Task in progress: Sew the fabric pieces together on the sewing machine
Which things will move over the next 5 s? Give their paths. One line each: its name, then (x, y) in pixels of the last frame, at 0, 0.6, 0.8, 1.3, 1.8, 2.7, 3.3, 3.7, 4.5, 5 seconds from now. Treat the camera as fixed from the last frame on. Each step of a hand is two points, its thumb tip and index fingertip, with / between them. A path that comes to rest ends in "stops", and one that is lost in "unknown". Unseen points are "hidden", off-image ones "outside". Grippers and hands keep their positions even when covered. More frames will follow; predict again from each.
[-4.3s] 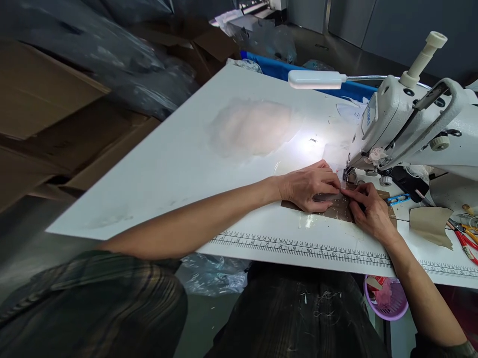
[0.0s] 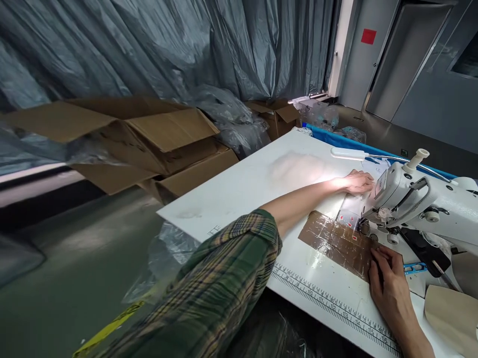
sheer pale pink fabric piece: hidden (304, 174) (301, 174) (311, 196) (318, 229) (334, 235) (339, 226) (340, 230) (343, 240) (341, 240)
left hand: (369, 188)/(373, 187) (296, 171)/(300, 166) (296, 178)/(296, 176) (310, 205)/(307, 210) (313, 208)/(311, 210) (339, 211)/(342, 213) unknown
right hand: (372, 261)/(368, 249) (371, 266)/(370, 251) (371, 266)/(370, 252) (371, 265)/(371, 251) (372, 261)/(370, 250) (349, 251)/(345, 243) (356, 243)/(353, 242) (365, 239)/(358, 247) (359, 248)/(358, 247) (352, 250)/(347, 248)

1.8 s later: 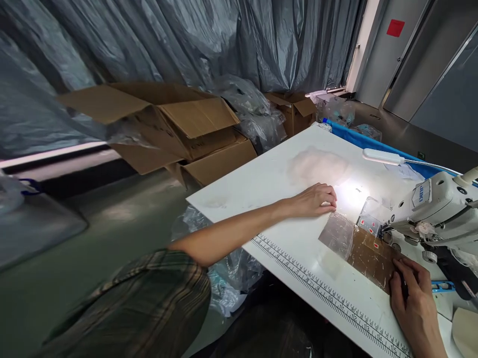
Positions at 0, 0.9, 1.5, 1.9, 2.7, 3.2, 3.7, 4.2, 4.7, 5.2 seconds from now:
sheer pale pink fabric piece: (338, 231) (356, 240) (360, 231) (360, 234) (363, 246) (362, 246) (365, 245) (363, 248) stops
left hand: (334, 208)/(331, 210) (364, 216)/(366, 218) unknown
right hand: (395, 272)/(391, 259) (372, 259)/(366, 249) (379, 251)/(373, 249) (390, 248)/(378, 255) (381, 257)/(378, 255) (374, 257)/(367, 254) (381, 254)/(369, 241) (380, 256)/(369, 242) (382, 258)/(368, 244) (380, 267)/(365, 254)

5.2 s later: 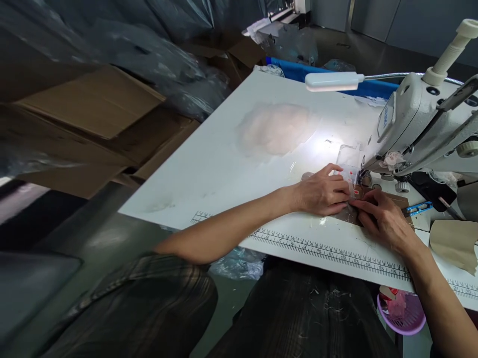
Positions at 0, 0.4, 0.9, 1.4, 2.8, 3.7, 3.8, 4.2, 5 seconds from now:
sheer pale pink fabric piece: (344, 201) (344, 200) (344, 201) (345, 190) (350, 186) (352, 180) (352, 180) (351, 176) (350, 170)
left hand: (348, 202)/(347, 205) (348, 190)/(347, 190) (349, 196)/(350, 189) (353, 188)/(352, 182) (353, 187)/(355, 181) (347, 200)/(344, 203) (347, 201)/(345, 203) (344, 202)/(345, 201) (347, 200)/(348, 191)
right hand: (361, 210)/(347, 203) (361, 210)/(347, 203) (361, 211)/(348, 203) (361, 206)/(352, 195) (361, 205)/(352, 193) (365, 204)/(353, 192) (364, 204)/(353, 192) (363, 204)/(353, 191) (363, 201)/(356, 188)

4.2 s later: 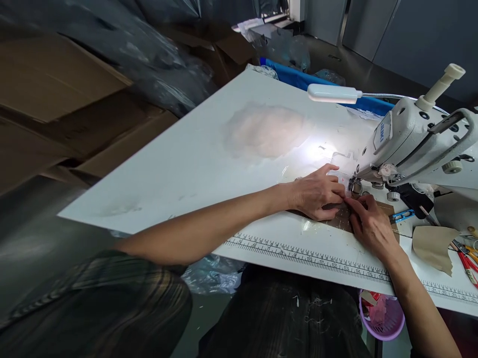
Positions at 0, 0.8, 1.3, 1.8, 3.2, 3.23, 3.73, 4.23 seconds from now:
sheer pale pink fabric piece: (343, 183) (342, 177) (342, 173) (343, 171) (341, 169) (342, 168) (339, 170) (339, 176)
left hand: (336, 208)/(337, 207) (339, 207)/(340, 197) (342, 206)/(343, 190) (343, 202)/(345, 186) (338, 177)/(342, 172) (339, 175)/(343, 169) (365, 133)/(358, 138) (346, 160)/(336, 158)
right hand: (354, 211)/(344, 198) (354, 208)/(347, 194) (367, 192)/(358, 201) (374, 221)/(374, 206) (381, 228)/(374, 220) (381, 228)/(374, 220) (379, 226)/(371, 221) (376, 227)/(371, 219)

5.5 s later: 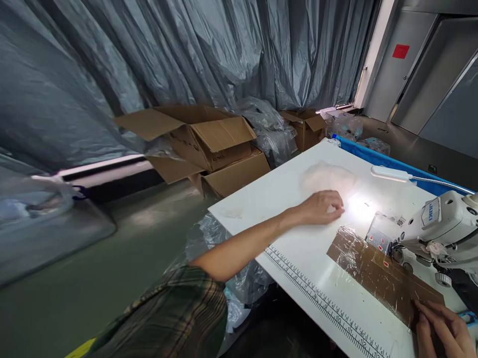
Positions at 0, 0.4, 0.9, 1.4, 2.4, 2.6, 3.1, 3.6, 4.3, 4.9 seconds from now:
sheer pale pink fabric piece: (345, 207) (355, 249) (353, 251) (353, 248) (387, 308) (396, 285) (399, 287) (364, 258) (368, 249) (377, 265)
left hand: (341, 211)/(337, 217) (356, 230)/(357, 226) (344, 236)/(339, 233) (349, 235)/(342, 234) (391, 311)/(393, 270) (370, 283)/(381, 254) (375, 291)/(385, 293) (372, 211)/(367, 223) (389, 225)/(389, 222) (370, 275)/(360, 281)
right hand: (416, 320)/(414, 303) (419, 316)/(414, 301) (418, 314)/(411, 301) (422, 316)/(413, 303) (404, 315)/(371, 281) (419, 289)/(402, 280) (399, 266)/(391, 262) (381, 259)/(371, 254) (380, 285)/(368, 271) (396, 277)/(384, 250)

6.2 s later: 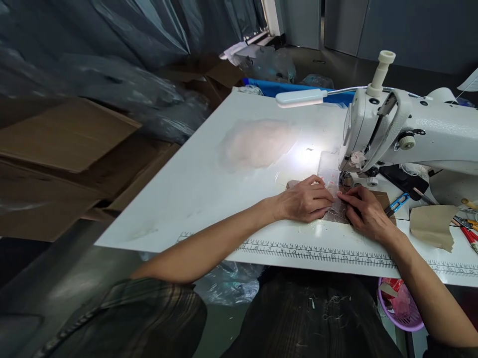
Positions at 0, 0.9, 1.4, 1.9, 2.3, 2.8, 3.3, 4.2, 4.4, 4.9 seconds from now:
sheer pale pink fabric piece: (332, 200) (332, 200) (331, 200) (330, 201) (330, 200) (331, 199) (332, 198) (331, 190) stops
left hand: (326, 206)/(329, 211) (331, 207)/(331, 210) (331, 212)/(331, 209) (332, 214)/(335, 193) (330, 211)/(331, 196) (335, 208)/(336, 192) (338, 199)/(334, 190) (335, 194)/(339, 182) stops
right hand: (348, 205)/(335, 194) (359, 199)/(345, 191) (351, 213)/(336, 205) (352, 212)/(336, 205) (351, 212)/(336, 205) (350, 212)/(335, 206) (351, 210)/(336, 204) (351, 203)/(337, 194) stops

